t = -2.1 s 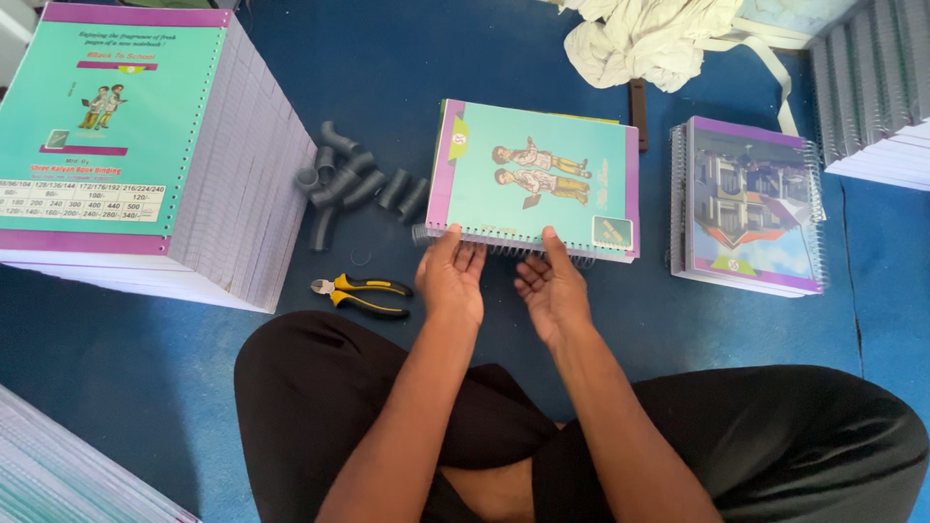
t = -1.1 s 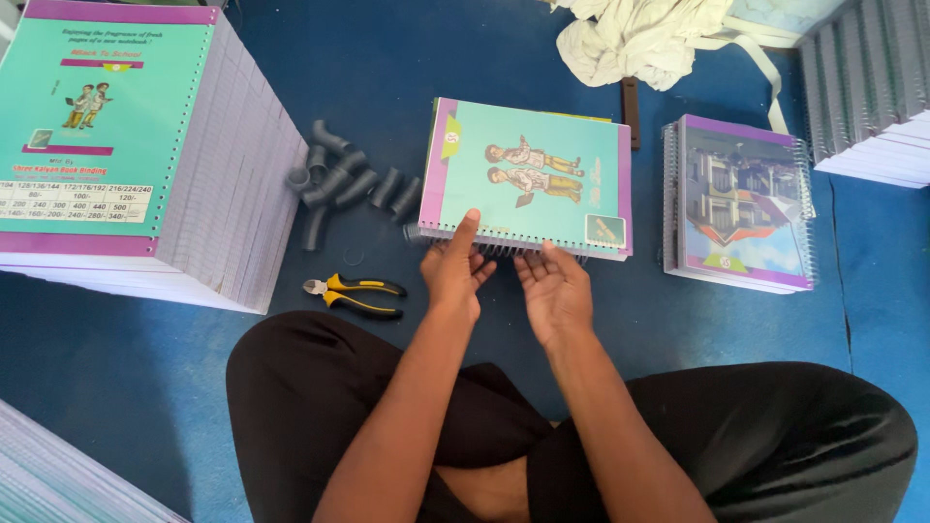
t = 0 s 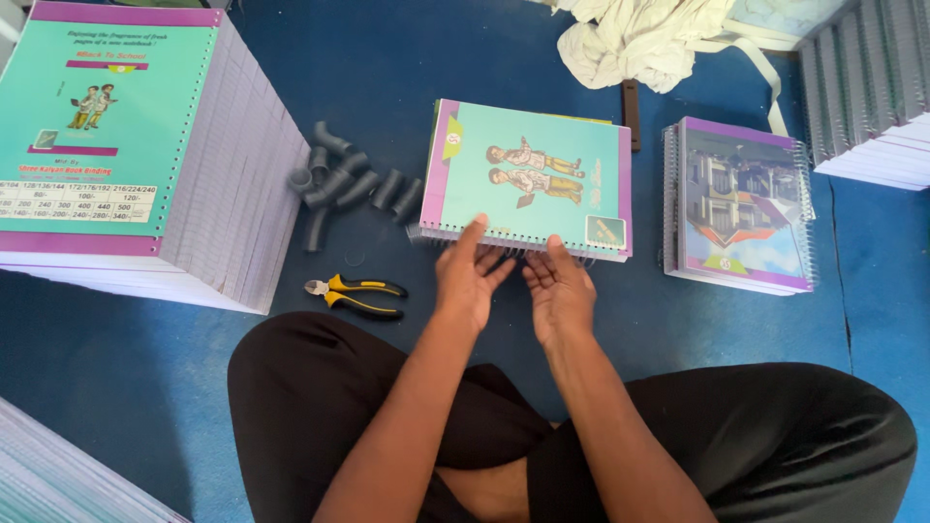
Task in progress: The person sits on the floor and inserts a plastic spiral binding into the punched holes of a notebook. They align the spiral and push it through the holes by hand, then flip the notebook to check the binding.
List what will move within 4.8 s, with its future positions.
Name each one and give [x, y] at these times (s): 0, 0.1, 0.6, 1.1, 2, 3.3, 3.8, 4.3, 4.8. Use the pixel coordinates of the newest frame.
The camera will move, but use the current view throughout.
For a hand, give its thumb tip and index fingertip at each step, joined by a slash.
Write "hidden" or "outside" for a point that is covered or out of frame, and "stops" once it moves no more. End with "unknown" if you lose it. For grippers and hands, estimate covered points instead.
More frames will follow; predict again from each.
left hand: [479, 223]/[485, 226] [504, 236]/[500, 230] [497, 227]/[498, 234] [446, 221]/[447, 234] [495, 220]/[486, 236] [490, 236]/[482, 230] [499, 224]/[496, 236] [509, 232]/[501, 234] [488, 228]/[491, 225]
right hand: [554, 240]/[551, 245] [557, 233]/[551, 246] [550, 242]/[556, 237] [553, 236]/[546, 236] [543, 243]/[549, 235] [605, 220]/[563, 243] [603, 241]/[573, 241] [584, 234]/[566, 231] [568, 224]/[551, 240]

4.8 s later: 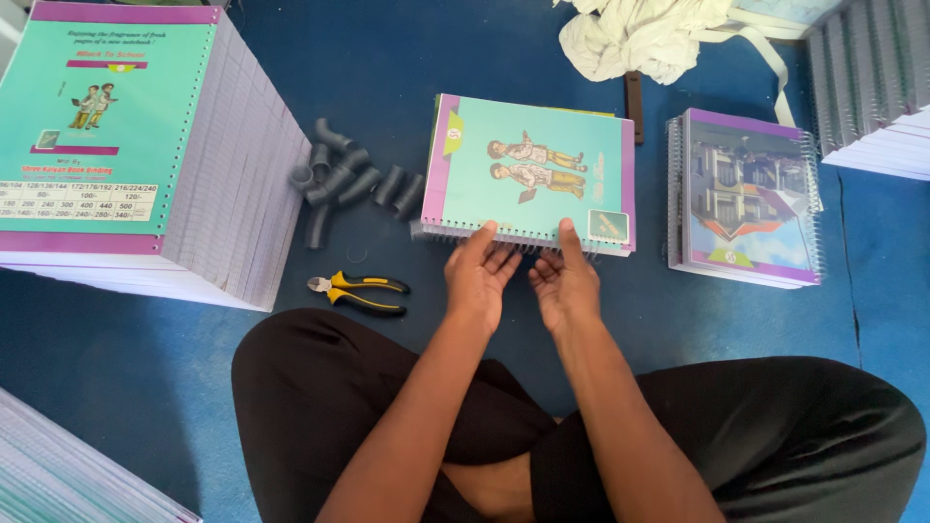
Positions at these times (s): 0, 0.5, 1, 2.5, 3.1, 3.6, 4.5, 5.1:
left hand: [487, 227]/[491, 224] [493, 222]/[486, 236] [457, 226]/[442, 224] [452, 224]/[452, 224] [450, 211]/[457, 211] [491, 218]/[480, 227] [439, 198]/[433, 217] [482, 222]/[473, 230]
right hand: [568, 222]/[552, 239] [541, 238]/[546, 231] [559, 228]/[545, 237] [569, 220]/[547, 246] [536, 232]/[534, 237] [532, 235]/[528, 227] [537, 241]/[545, 233] [562, 228]/[546, 236]

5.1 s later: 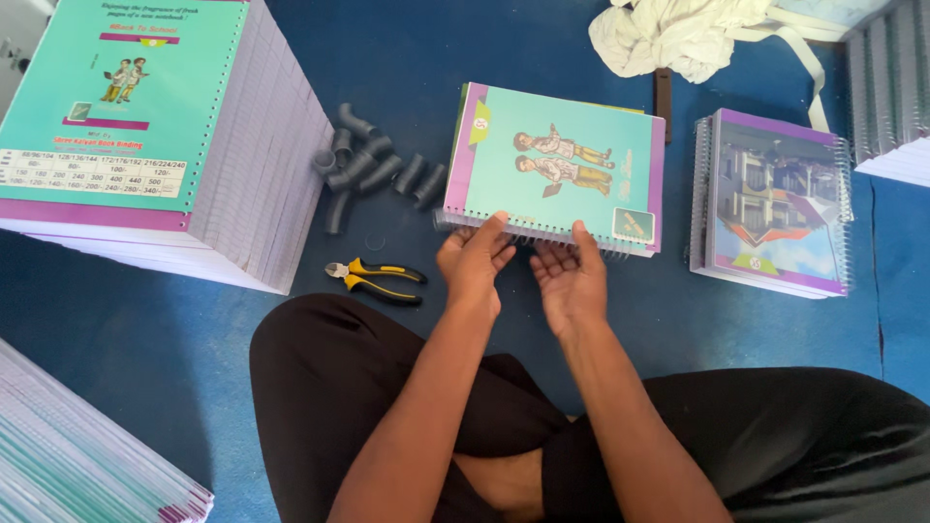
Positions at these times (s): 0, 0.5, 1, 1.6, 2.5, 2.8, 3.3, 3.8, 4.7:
left hand: [500, 216]/[489, 224] [532, 229]/[522, 225] [522, 216]/[522, 228] [484, 213]/[484, 214] [477, 205]/[474, 227] [460, 205]/[474, 208] [458, 217]/[444, 220] [475, 210]/[474, 209] [515, 219]/[514, 223]
right hand: [582, 225]/[564, 233] [578, 222]/[568, 235] [585, 233]/[580, 232] [632, 243]/[601, 238] [588, 242]/[583, 235] [582, 237]/[584, 237] [573, 231]/[557, 229] [559, 230]/[553, 236] [580, 234]/[573, 242]

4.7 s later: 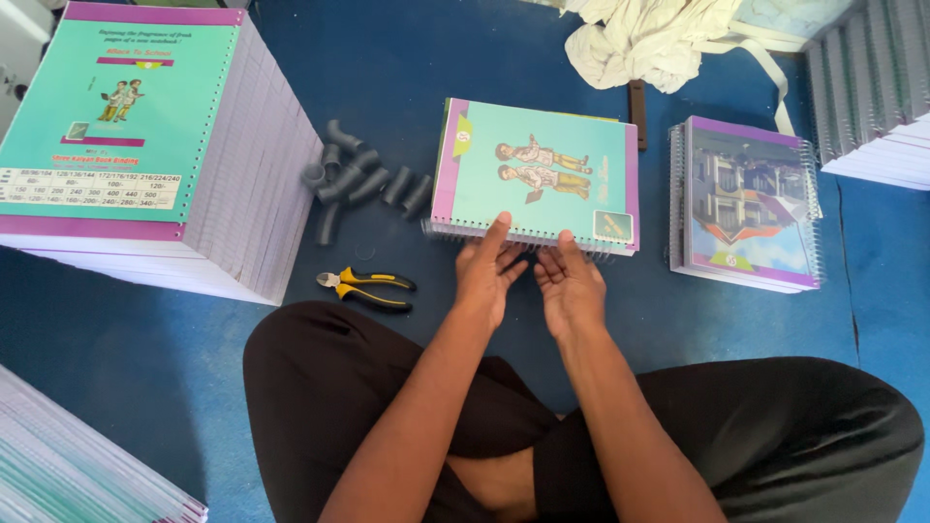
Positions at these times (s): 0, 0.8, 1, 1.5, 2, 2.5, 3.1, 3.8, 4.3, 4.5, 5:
left hand: [504, 220]/[504, 225] [495, 219]/[507, 228] [460, 227]/[468, 223] [461, 212]/[456, 221] [497, 225]/[491, 220] [510, 221]/[505, 232] [475, 219]/[475, 216] [479, 211]/[472, 228] [458, 224]/[455, 214] [464, 217]/[459, 221] [463, 213]/[469, 212]
right hand: [567, 234]/[561, 242] [576, 236]/[573, 241] [581, 229]/[573, 245] [546, 243]/[547, 235] [554, 231]/[548, 248] [584, 238]/[572, 235] [622, 240]/[593, 236] [627, 244]/[602, 237] [629, 229]/[592, 248] [611, 233]/[583, 235] [576, 228]/[572, 242]

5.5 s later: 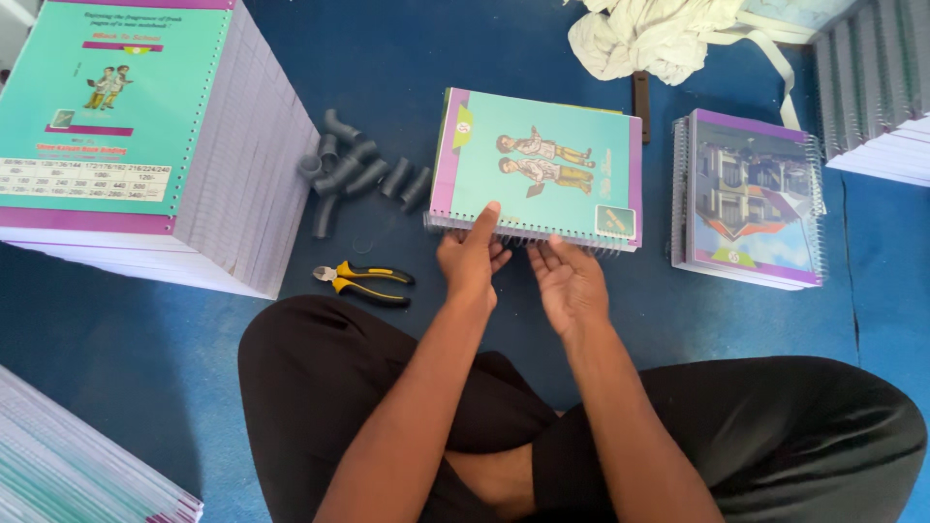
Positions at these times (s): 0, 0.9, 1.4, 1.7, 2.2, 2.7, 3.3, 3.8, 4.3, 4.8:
left hand: [493, 207]/[485, 219] [459, 203]/[459, 226] [512, 227]/[501, 213] [510, 211]/[504, 224] [460, 222]/[469, 215] [466, 204]/[462, 224] [463, 211]/[463, 225] [459, 204]/[471, 214] [467, 213]/[473, 210] [478, 212]/[476, 212]
right hand: [557, 235]/[562, 222] [577, 234]/[575, 227] [589, 221]/[581, 236] [594, 230]/[574, 228] [587, 223]/[580, 240] [585, 236]/[589, 228] [604, 221]/[586, 236] [639, 237]/[606, 234] [644, 235]/[607, 239] [649, 235]/[607, 237]

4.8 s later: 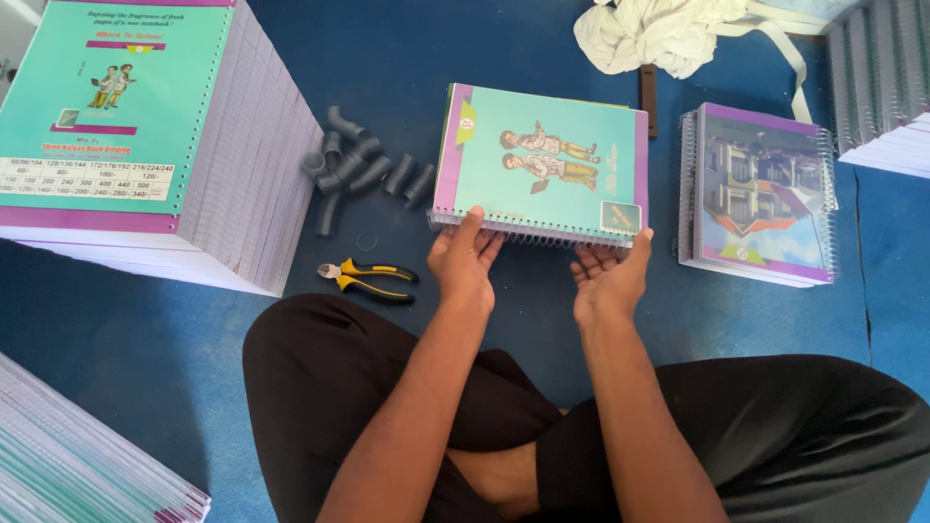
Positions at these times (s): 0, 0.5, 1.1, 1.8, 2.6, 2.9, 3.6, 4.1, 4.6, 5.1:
left hand: [475, 210]/[474, 210] [470, 201]/[479, 208] [468, 209]/[470, 220] [462, 214]/[470, 209] [461, 206]/[472, 216] [461, 212]/[472, 210] [465, 196]/[469, 229] [468, 208]/[479, 209] [476, 218]/[482, 214] [477, 215]/[483, 217]

